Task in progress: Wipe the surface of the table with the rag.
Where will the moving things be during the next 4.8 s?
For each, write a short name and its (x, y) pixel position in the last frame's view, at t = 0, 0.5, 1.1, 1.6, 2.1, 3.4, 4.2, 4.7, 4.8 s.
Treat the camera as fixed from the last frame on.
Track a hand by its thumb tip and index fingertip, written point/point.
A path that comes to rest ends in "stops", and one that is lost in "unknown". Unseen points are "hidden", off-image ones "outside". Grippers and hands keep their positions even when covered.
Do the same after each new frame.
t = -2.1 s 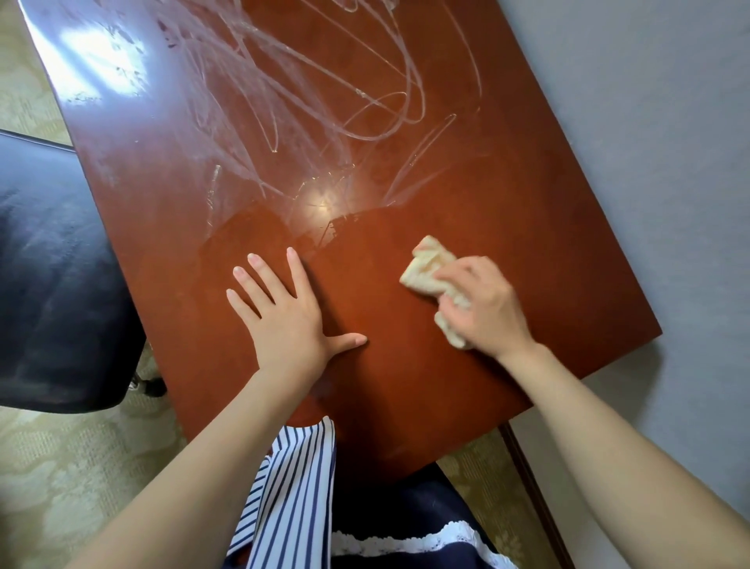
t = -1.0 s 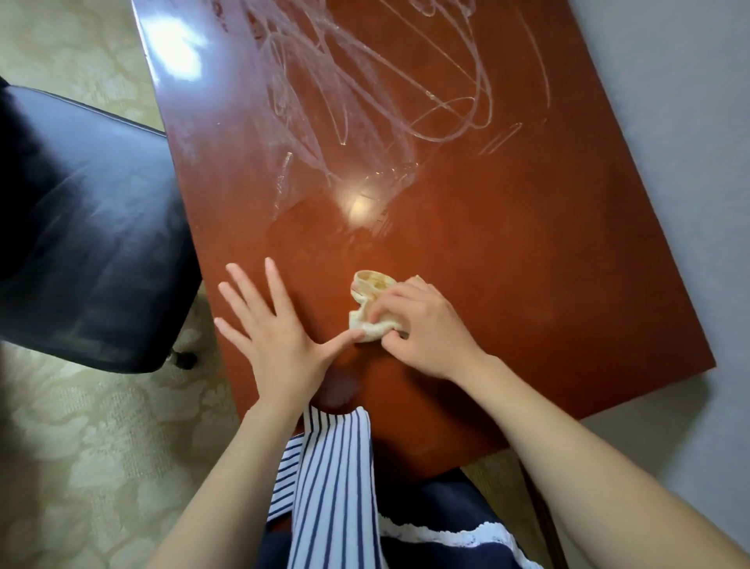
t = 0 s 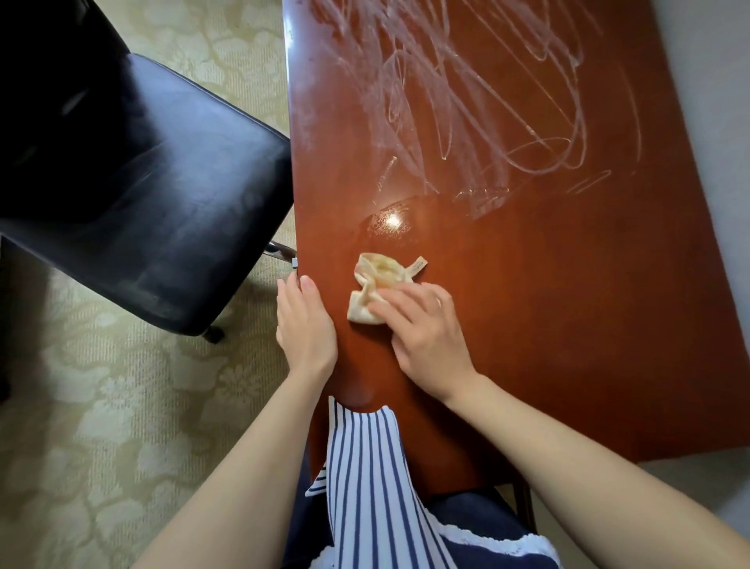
pale yellow rag: (380, 287) (400, 378) (423, 285) (441, 296) (402, 294) (402, 305) (333, 223) (345, 312) (329, 275)
left hand: (297, 279)/(291, 268) (290, 284)/(305, 272) (293, 290)/(297, 277) (299, 288)/(299, 277) (298, 289)/(300, 278) (277, 273)/(295, 277) (282, 258)/(306, 271) (250, 286)/(285, 273) (245, 287)/(283, 273)
right hand: (401, 325)/(377, 307) (391, 402)/(382, 364) (446, 269)/(448, 285) (478, 213)/(475, 220) (410, 291)/(410, 292) (393, 315)/(390, 289) (332, 248)/(334, 228) (344, 315)/(338, 311) (324, 271)/(320, 266)

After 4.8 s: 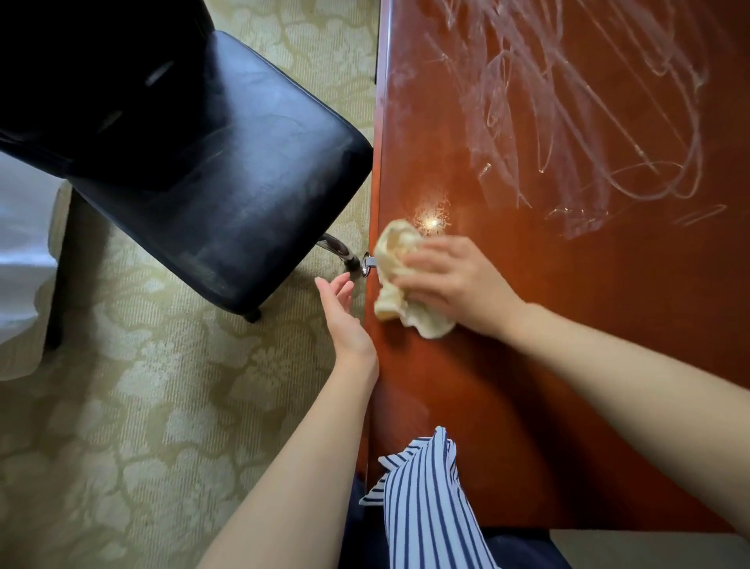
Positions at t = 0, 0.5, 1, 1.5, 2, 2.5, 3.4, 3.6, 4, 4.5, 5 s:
pale yellow rag: (408, 279) (396, 230) (444, 353) (478, 164) (451, 282) (606, 202) (550, 225) (588, 184) (437, 166) (462, 247) (384, 134)
left hand: (321, 280)/(356, 270) (340, 265)/(367, 264) (379, 230)/(360, 216) (395, 218)/(372, 213) (392, 219)/(374, 218) (398, 220)/(373, 219) (393, 221)/(371, 219) (395, 219)/(374, 217) (394, 219)/(372, 217) (396, 220)/(377, 218) (400, 218)/(374, 214)
right hand: (404, 275)/(399, 269) (394, 241)/(391, 234) (449, 355)/(441, 349) (479, 170)/(473, 155) (452, 292)/(446, 281) (605, 209)/(611, 191) (554, 226)/(552, 212) (586, 185)/(588, 177) (428, 179)/(428, 172) (463, 248)/(455, 241) (386, 143)/(377, 137)

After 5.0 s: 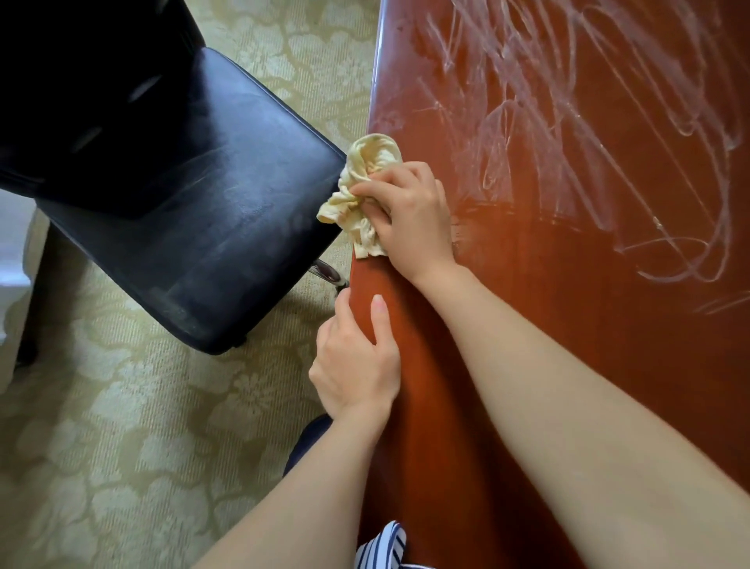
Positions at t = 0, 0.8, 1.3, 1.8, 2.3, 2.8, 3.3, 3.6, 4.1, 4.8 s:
pale yellow rag: (364, 195) (443, 220) (414, 243) (435, 351) (598, 446) outside (641, 314) (634, 374) outside (621, 309)
left hand: (375, 298)/(350, 282) (379, 299)/(352, 285) (385, 298)/(350, 283) (395, 300)/(345, 277) (513, 354)/(497, 291) (599, 329)/(595, 273) (620, 322)/(599, 265) (622, 323)/(603, 265) (616, 322)/(596, 265) (620, 319)/(605, 256)
right hand: (366, 205)/(356, 198) (450, 212)/(438, 206) (423, 258)/(410, 244) (431, 363)/(426, 344) (592, 454)/(605, 429) outside (635, 327)/(641, 306) (640, 388)/(638, 366) outside (621, 328)/(617, 311)

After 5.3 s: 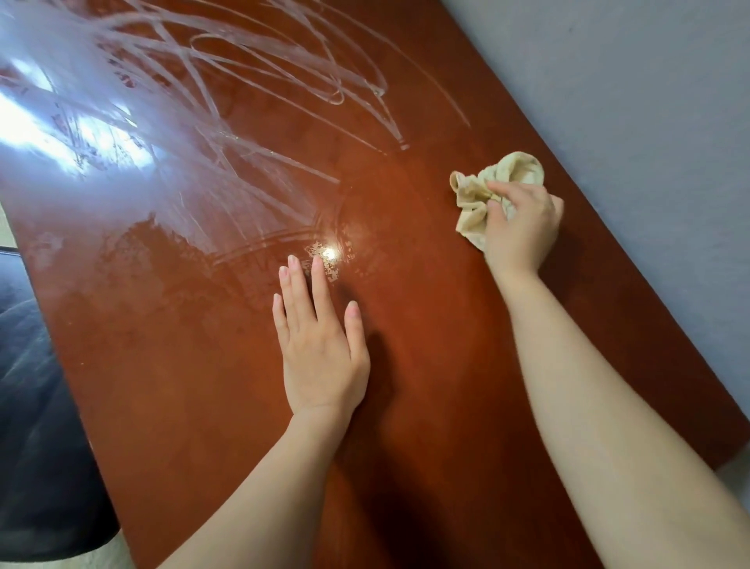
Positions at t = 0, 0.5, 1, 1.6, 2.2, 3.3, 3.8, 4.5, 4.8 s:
pale yellow rag: (492, 197) (314, 267) (364, 247) (176, 267) (282, 261) (120, 299) (16, 209) (94, 313) (94, 194)
left hand: (349, 301)/(309, 255) (323, 310)/(296, 266) (101, 337)/(10, 342) (85, 331)/(43, 331) (74, 337)/(58, 333) (89, 349)/(56, 332) (94, 342)/(54, 329) (97, 347)/(57, 335) (85, 336)/(51, 328)
right hand: (493, 206)/(490, 182) (322, 289)/(307, 275) (373, 251)/(354, 237) (190, 285)/(178, 277) (290, 266)/(275, 255) (136, 290)/(117, 296) (40, 210)/(16, 210) (112, 305)/(101, 312) (120, 194)/(94, 195)

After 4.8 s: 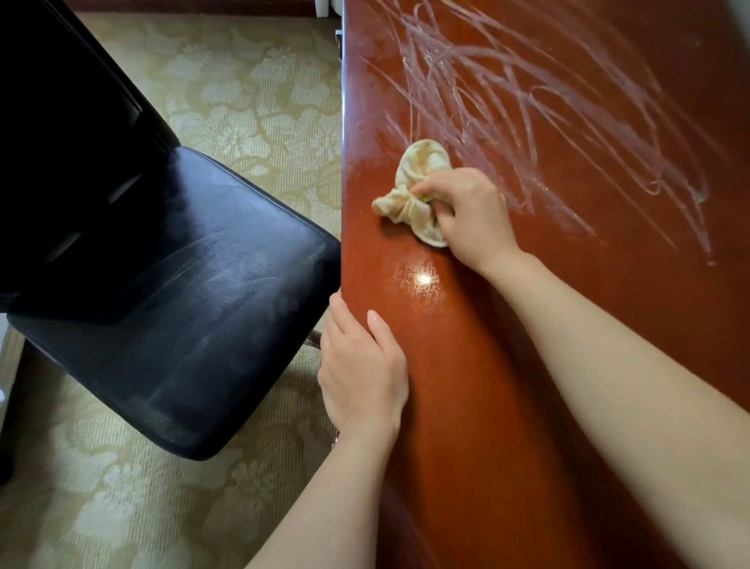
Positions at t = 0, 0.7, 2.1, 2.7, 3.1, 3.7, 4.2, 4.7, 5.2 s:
pale yellow rag: (418, 192) (440, 362) (601, 254) (447, 294) (630, 332) outside (643, 284) outside (648, 209)
left hand: (369, 311)/(336, 287) (361, 318)/(333, 289) (360, 318)/(337, 293) (364, 316)/(336, 292) (398, 328)/(358, 279) (607, 303)/(577, 247) (600, 303)/(579, 243) (602, 311)/(584, 242) (603, 314)/(584, 241)
right hand: (440, 202)/(415, 192) (445, 376)/(426, 356) (564, 264)/(572, 241) (441, 337)/(427, 318) (611, 352)/(615, 328) outside (628, 313)/(611, 291) outside (628, 232)/(617, 218)

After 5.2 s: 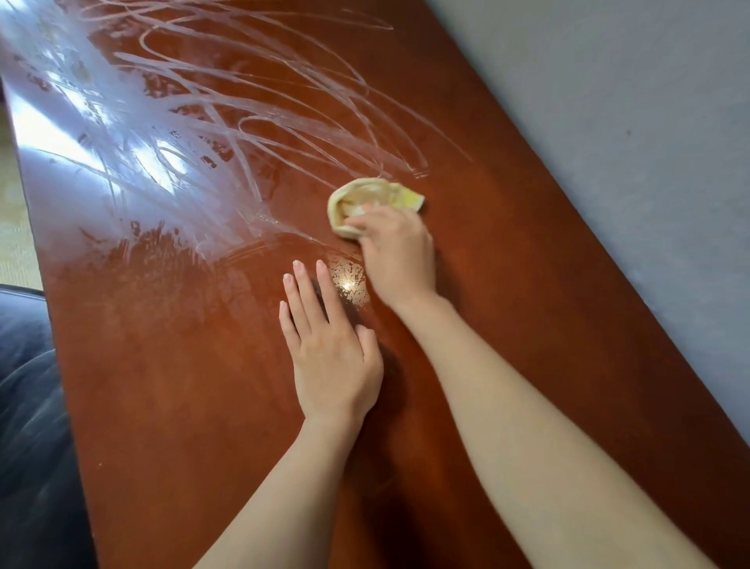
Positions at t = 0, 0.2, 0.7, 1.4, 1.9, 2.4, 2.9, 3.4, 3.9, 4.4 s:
pale yellow rag: (370, 206) (350, 261) (494, 215) (349, 252) (357, 438) outside outside (147, 460) (114, 527) (88, 376)
left hand: (354, 328)/(312, 264) (354, 330)/(312, 262) (351, 333)/(311, 263) (359, 307)/(305, 263) (289, 485)/(257, 411) outside/(279, 551) outside/(95, 566) outside/(23, 437) (24, 378)/(48, 333) (35, 269)/(70, 269)
right hand: (365, 234)/(349, 224) (356, 294)/(335, 284) (479, 229)/(472, 212) (352, 285)/(336, 277) (354, 488)/(337, 480) outside outside (134, 490)/(117, 478) (118, 567)/(75, 564) (95, 414)/(66, 413)

